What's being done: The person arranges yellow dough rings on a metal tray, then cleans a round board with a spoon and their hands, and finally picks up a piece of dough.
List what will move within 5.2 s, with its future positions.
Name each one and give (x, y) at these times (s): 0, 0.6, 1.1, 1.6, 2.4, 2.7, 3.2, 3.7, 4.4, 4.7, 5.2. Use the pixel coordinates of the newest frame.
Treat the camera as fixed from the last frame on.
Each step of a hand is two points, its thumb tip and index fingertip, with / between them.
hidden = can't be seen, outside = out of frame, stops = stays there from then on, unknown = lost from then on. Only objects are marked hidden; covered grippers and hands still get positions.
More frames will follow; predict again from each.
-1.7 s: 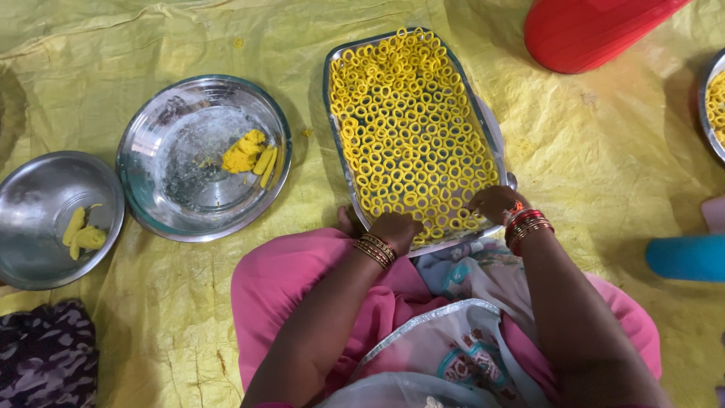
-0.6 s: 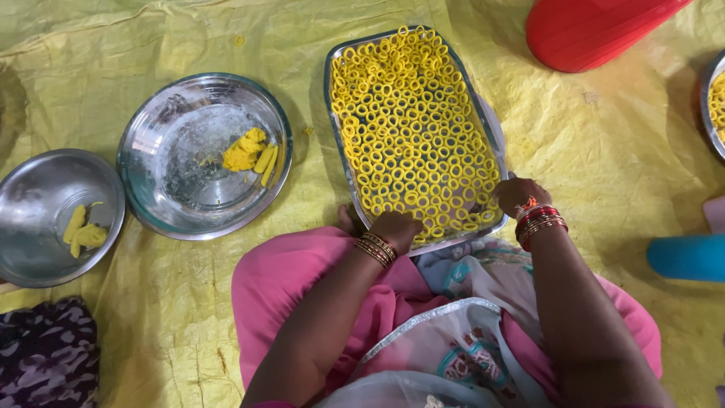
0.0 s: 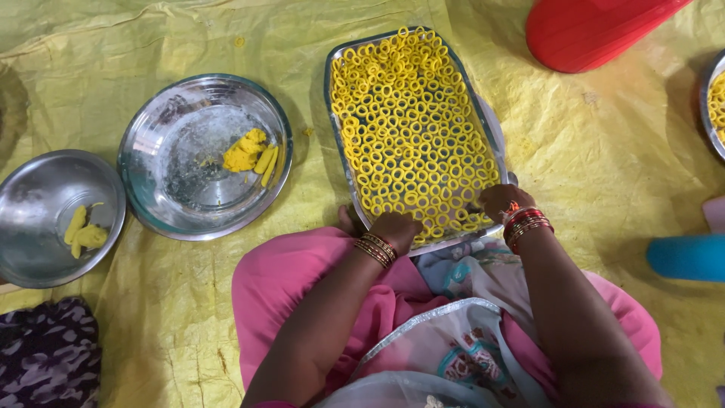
left hand: (412, 232)/(418, 232) (411, 233)/(418, 233) (411, 234)/(416, 235) (410, 236)/(415, 235) (410, 236)/(415, 236) (411, 236)/(416, 236) (412, 235)/(416, 237) (413, 235)/(415, 235) (407, 225)/(412, 221) (394, 197)/(403, 196) (405, 210)/(407, 198)
right hand: (485, 201)/(480, 201) (480, 205)/(468, 196) (485, 198)/(476, 189) (496, 194)/(488, 189) (485, 201)/(482, 202) (488, 196)/(481, 189) (505, 189)/(493, 174) (500, 194)/(492, 195) (495, 192)/(486, 182) (498, 190)/(492, 191) (499, 191)/(494, 189)

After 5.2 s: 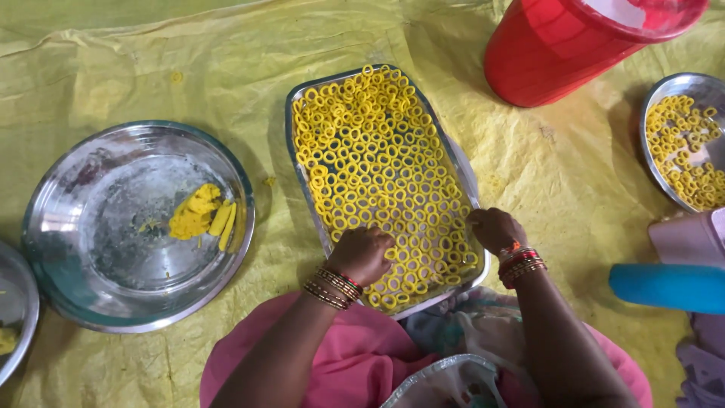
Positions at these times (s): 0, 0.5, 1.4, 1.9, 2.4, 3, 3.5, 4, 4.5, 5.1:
rectangular metal tray of yellow dough rings: (384, 188) (383, 196) (397, 197) (391, 182) (391, 186) (394, 190) (380, 167) (335, 98) (314, 75) (320, 74)
left hand: (390, 263)/(389, 247) (304, 207)/(282, 188) (302, 208)/(252, 201) (300, 163)/(260, 144) (295, 198)/(257, 162) (279, 229)/(282, 233) (268, 201)/(266, 210) (255, 150)/(257, 167) (226, 127)/(218, 147) (244, 222)/(232, 210)
right hand: (476, 222)/(470, 219) (472, 224)/(472, 212) (449, 240)/(447, 224) (505, 207)/(527, 190) (501, 212)/(506, 201) (501, 210)/(512, 199) (498, 204)/(505, 188) (488, 202)/(491, 190) (480, 211)/(482, 198) (489, 216)/(476, 203)

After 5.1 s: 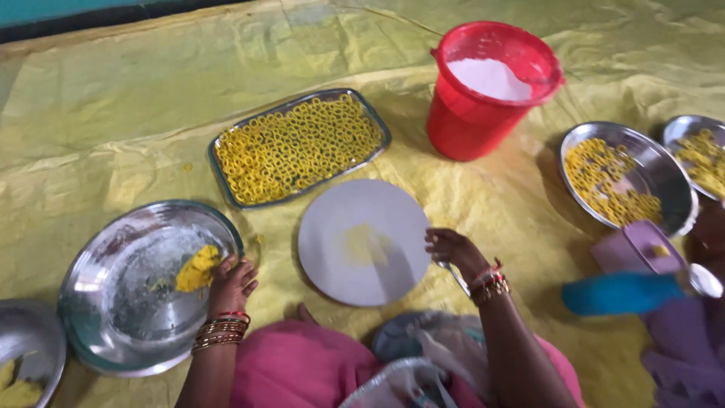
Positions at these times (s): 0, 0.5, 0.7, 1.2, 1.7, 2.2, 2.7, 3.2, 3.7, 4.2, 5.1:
small metal spoon: (454, 272) (454, 272) (454, 272) (454, 272) (454, 272) (454, 272) (454, 272) (454, 272) (454, 272) (479, 288) (419, 250)
left hand: (246, 265)/(235, 259) (275, 267)/(248, 255) (301, 275)/(270, 257) (306, 316)/(283, 284) (293, 270)/(285, 257) (328, 250)/(315, 235) (330, 255)/(316, 235) (320, 256)/(306, 235) (333, 266)/(323, 247) (337, 271)/(328, 255) (342, 288)/(332, 261)
right hand: (437, 241)/(428, 233) (566, 342)/(545, 325) (675, 391)/(651, 370) (531, 333)/(528, 297) (415, 267)/(418, 251) (435, 252)/(445, 233) (424, 232)/(438, 225) (376, 281)/(398, 251) (373, 300)/(388, 269) (479, 294)/(487, 291) (421, 254)/(428, 258)

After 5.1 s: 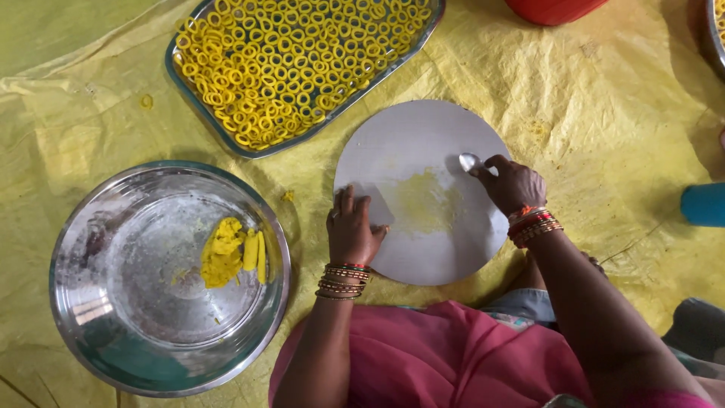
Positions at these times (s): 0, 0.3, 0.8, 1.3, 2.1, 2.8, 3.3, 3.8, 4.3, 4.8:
small metal spoon: (493, 176) (497, 182) (503, 189) (516, 178) (477, 217) (493, 211) (462, 231) (456, 226) (451, 210) (508, 208)
left hand: (386, 228)/(367, 198) (387, 228)/(368, 198) (387, 234)/(370, 197) (388, 235)/(370, 196) (386, 237)/(368, 188) (391, 241)/(371, 187) stops
right hand: (481, 171)/(488, 172) (489, 166)/(495, 166) (480, 170)/(490, 174) (492, 157)/(505, 163) (461, 198)/(464, 203) (473, 199)/(474, 200) (448, 217)/(445, 210) (445, 214)/(437, 207) (437, 196)/(433, 193) (485, 195)/(488, 196)

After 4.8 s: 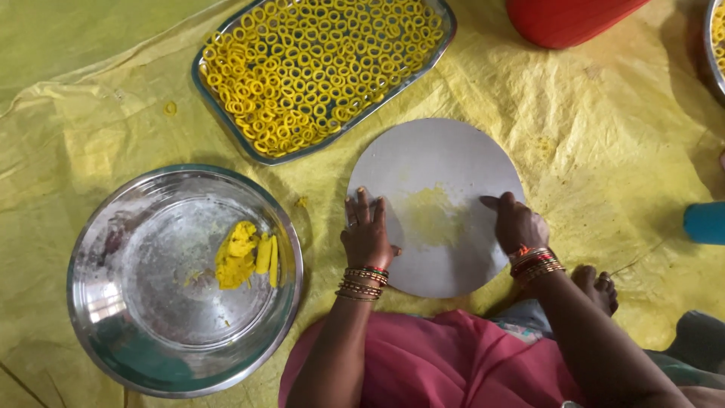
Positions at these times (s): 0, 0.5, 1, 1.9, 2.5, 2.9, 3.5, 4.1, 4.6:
small metal spoon: (517, 221) (498, 229) (469, 252) (460, 263) (489, 233) (487, 241) (479, 242) (468, 257) (468, 220)
right hand: (493, 208)/(496, 209) (486, 215)/(489, 213) (463, 238)/(465, 233) (453, 248)/(455, 242) (483, 223)/(485, 217) (476, 227)/(480, 228) (464, 227)/(470, 238) (460, 237)/(458, 232) (457, 211)/(455, 207)

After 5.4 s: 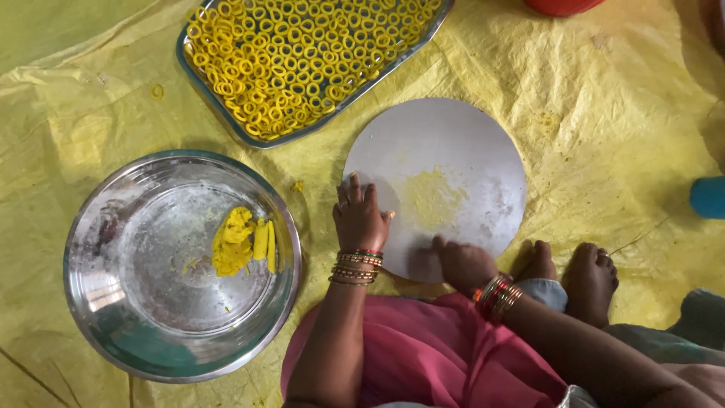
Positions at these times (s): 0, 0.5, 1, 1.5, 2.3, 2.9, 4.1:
small metal spoon: (455, 261) (491, 217) (491, 218) (474, 233) (461, 236) (447, 194) (511, 206)
left hand: (390, 213)/(370, 183) (394, 213)/(376, 182) (399, 219)/(380, 185) (403, 228)/(385, 186) (403, 229)/(386, 187) (401, 229)/(385, 188) (397, 214)/(388, 186)
right hand: (450, 237)/(451, 234) (480, 211)/(477, 206) (483, 206)/(482, 202) (466, 220)/(463, 213) (454, 225)/(448, 216) (441, 191)/(441, 188) (496, 197)/(496, 191)

